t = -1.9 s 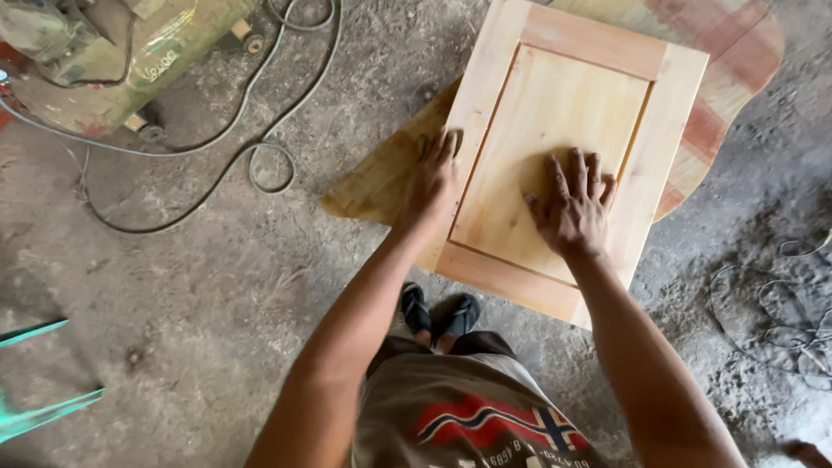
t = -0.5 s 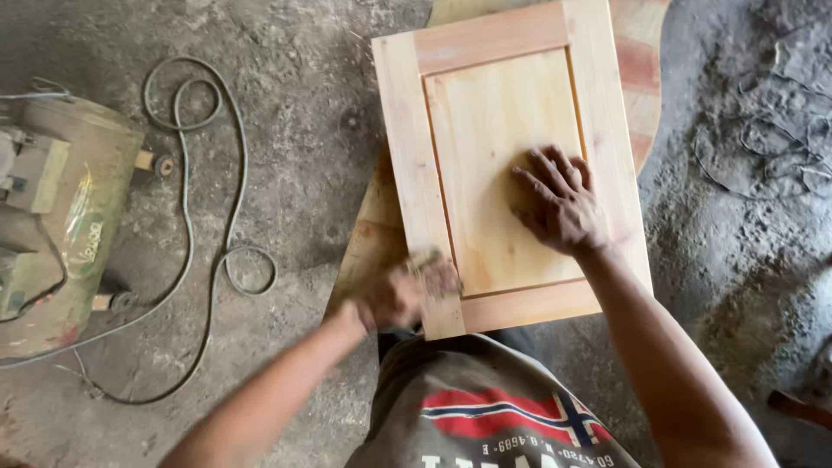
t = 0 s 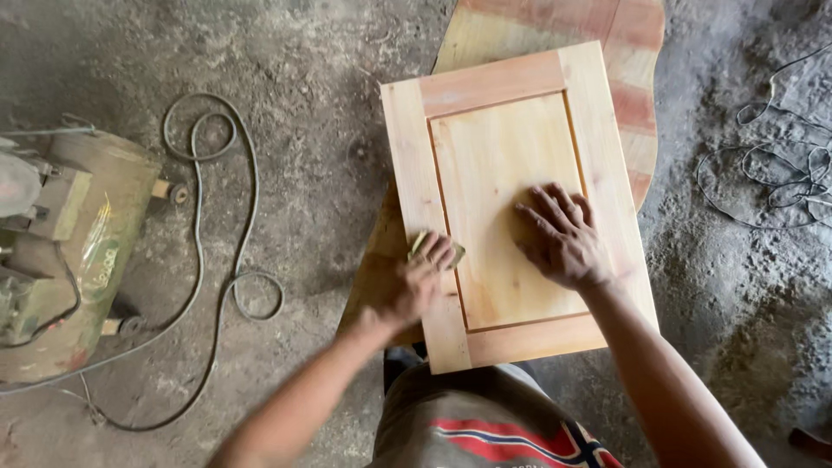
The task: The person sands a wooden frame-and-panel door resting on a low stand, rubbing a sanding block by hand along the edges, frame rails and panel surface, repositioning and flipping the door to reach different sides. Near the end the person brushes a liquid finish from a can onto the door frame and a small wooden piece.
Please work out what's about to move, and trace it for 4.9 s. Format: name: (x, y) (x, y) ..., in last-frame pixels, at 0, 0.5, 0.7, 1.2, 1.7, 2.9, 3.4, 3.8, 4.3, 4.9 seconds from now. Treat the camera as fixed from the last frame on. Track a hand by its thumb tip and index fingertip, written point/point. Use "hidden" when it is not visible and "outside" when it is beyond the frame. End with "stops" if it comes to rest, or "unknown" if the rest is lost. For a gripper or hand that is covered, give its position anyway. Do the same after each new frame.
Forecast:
folded piece of sandpaper: (435, 248) (402, 154) (389, 95) (409, 152) (435, 250) (497, 359) (563, 286) (539, 301) (479, 317) (484, 295)
left hand: (438, 253)/(450, 229) (415, 163)/(420, 138) (410, 128)/(408, 97) (419, 152)/(422, 123) (450, 277)/(452, 248) (494, 366)/(486, 360) (457, 255)/(435, 236) (436, 247)/(401, 228) (434, 248)/(401, 230) (442, 249)/(406, 230)
right hand: (522, 241)/(522, 203) (523, 239)/(522, 204) (525, 238)/(523, 202) (522, 243)/(521, 205) (527, 232)/(523, 198) (496, 360)/(490, 356) (551, 289)/(550, 281) (536, 307)/(527, 307) (506, 314)/(506, 313) (475, 282)/(490, 289)

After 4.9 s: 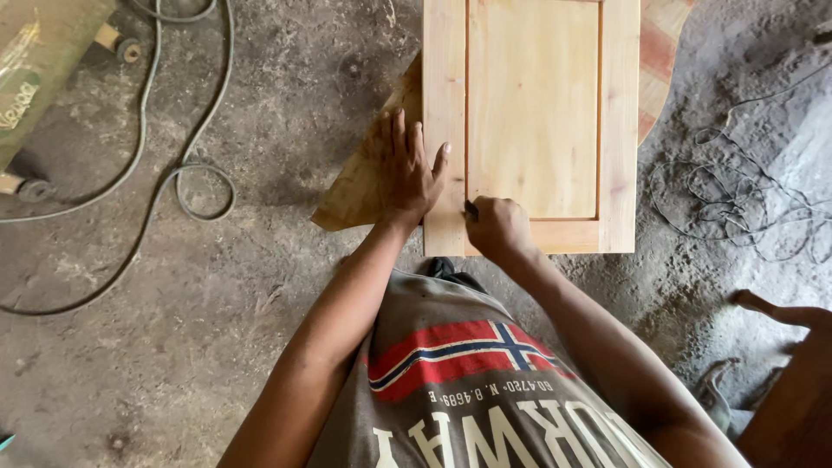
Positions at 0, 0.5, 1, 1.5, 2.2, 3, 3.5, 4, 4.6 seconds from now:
folded piece of sandpaper: (471, 209) (484, 180) (475, 180) (475, 191) (478, 35) (476, 32) (479, 219) (622, 227) (559, 280)
left hand: (446, 146)/(414, 120) (452, 148)/(420, 120) (451, 153)/(422, 123) (449, 154)/(420, 122) (452, 156)/(423, 118) (451, 158)/(425, 127) (443, 157)/(418, 127) (443, 153)/(418, 124) (427, 243)/(445, 225)
right hand: (465, 194)/(477, 205) (479, 193)/(484, 207) (470, 173)/(475, 178) (471, 154)/(469, 159) (470, 39)/(473, 46) (470, 4)/(474, 12) (474, 204)/(482, 211) (611, 216)/(609, 218) (558, 275)/(561, 267)

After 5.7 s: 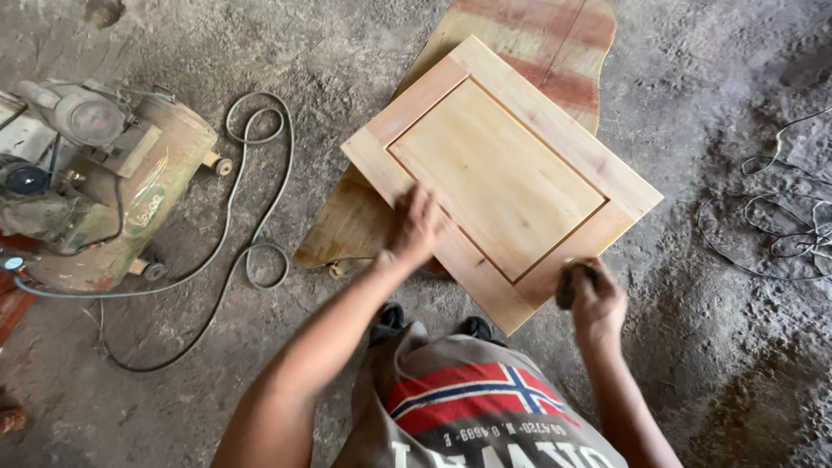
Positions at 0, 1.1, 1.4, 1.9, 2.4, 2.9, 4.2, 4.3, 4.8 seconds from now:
pale wooden frame-and-panel door: (497, 178) (473, 175) stops
folded piece of sandpaper: (572, 282) (474, 208) (496, 220) (415, 173) (397, 178) (399, 196) (408, 190) (409, 192) (405, 154)
left hand: (458, 220)/(436, 188) (387, 168)/(371, 175) (384, 169)/(379, 185) (366, 157)/(360, 155) (374, 158)/(361, 153) (374, 158)/(360, 155) (382, 158)/(367, 158) stops
right hand: (579, 271)/(574, 266) (472, 214)/(480, 187) (486, 240)/(479, 209) (410, 196)/(396, 181) (398, 199)/(377, 187) (406, 178)/(383, 163) (404, 191)/(403, 182) (405, 187)/(408, 177) (399, 152)/(408, 162)

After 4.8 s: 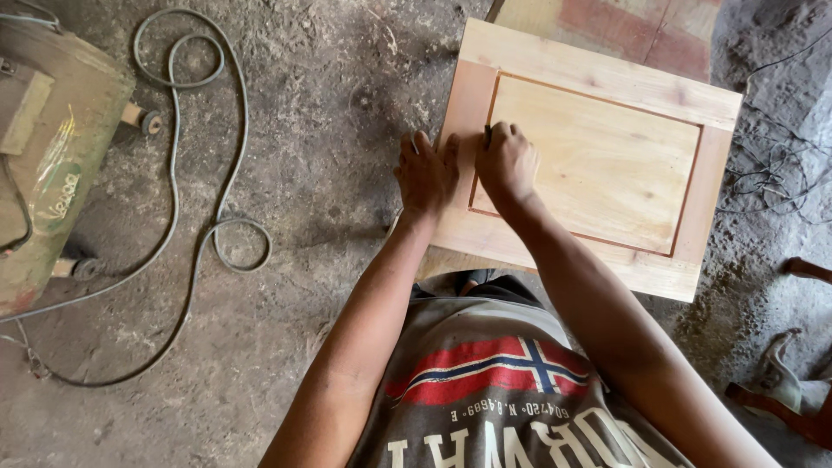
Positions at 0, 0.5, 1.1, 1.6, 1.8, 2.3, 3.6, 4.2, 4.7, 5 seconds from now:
folded piece of sandpaper: (489, 134) (495, 90) (513, 71) (571, 96) (616, 104) (692, 162) (579, 248) (549, 217) (560, 225) (402, 127)
left hand: (453, 137)/(420, 133) (458, 147)/(418, 141) (446, 148)/(397, 139) (427, 150)/(380, 142) (422, 148)/(376, 142) (417, 141)/(370, 138) (582, 249)/(577, 239) (532, 244)/(546, 216) (534, 245)/(553, 224) (407, 138)/(407, 147)
right hand: (482, 132)/(491, 144) (486, 79)/(496, 86) (514, 69)/(519, 74) (567, 103)/(568, 102) (598, 111)/(596, 109) (689, 190)/(673, 152) (600, 240)/(596, 235) (600, 205)/(618, 185) (611, 205)/(630, 184) (617, 209)/(633, 188)

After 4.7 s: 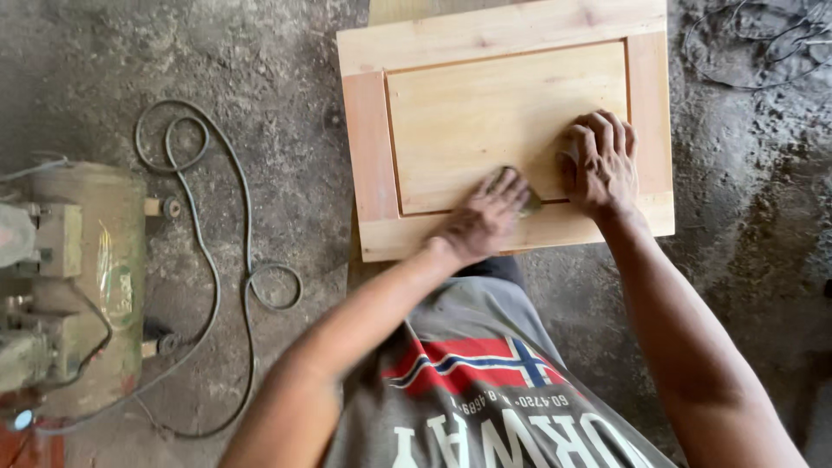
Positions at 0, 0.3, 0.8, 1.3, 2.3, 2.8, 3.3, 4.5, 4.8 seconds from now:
folded piece of sandpaper: (516, 194) (320, 160) (394, 175) (378, 121) (391, 85) (494, 74) (436, 73) (602, 167) (419, 177)
left hand: (496, 222)/(510, 195) (327, 169)/(334, 175) (399, 185)/(418, 171) (394, 134)/(384, 103) (406, 107)/(401, 82) (480, 91)/(500, 69) (432, 89)/(451, 77) (372, 175)/(351, 190) (362, 180)/(353, 200)
right hand: (564, 155)/(574, 127) (574, 156)/(583, 129) (555, 151)/(580, 131) (555, 153)/(580, 127) (555, 151)/(578, 127) (566, 144)/(575, 127) (567, 145)/(577, 125) (589, 185)/(581, 171) (443, 208)/(420, 195)

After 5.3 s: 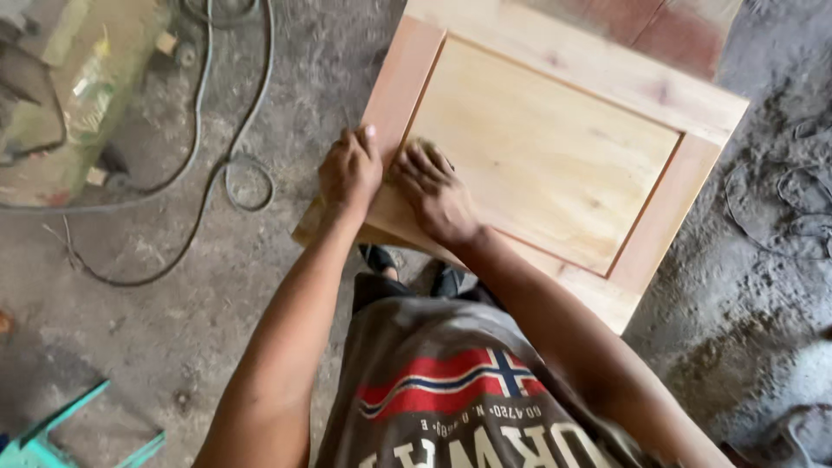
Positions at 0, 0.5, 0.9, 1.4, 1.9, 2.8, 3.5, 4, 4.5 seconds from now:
folded piece of sandpaper: (424, 157) (492, 241) (649, 326) (461, 215) (527, 250) (134, 437) outside outside outside
long grey air hose: (229, 160) (229, 160) (229, 160) (229, 160) (229, 160) (229, 160) (229, 160) (244, 156) (226, 177)
left hand: (367, 127)/(352, 140) (360, 122)/(347, 137) (364, 122)/(344, 118) (363, 305)/(354, 272) (212, 392)/(203, 380) outside outside (121, 381)/(124, 377) (84, 344)/(103, 344)
right hand: (428, 199)/(409, 173) (499, 280)/(483, 249) (664, 336)/(659, 325) (469, 262)/(438, 245) (511, 255)/(513, 248) (42, 410)/(32, 409) (29, 371)/(41, 359) (125, 295)/(129, 277) (101, 336)/(109, 332)

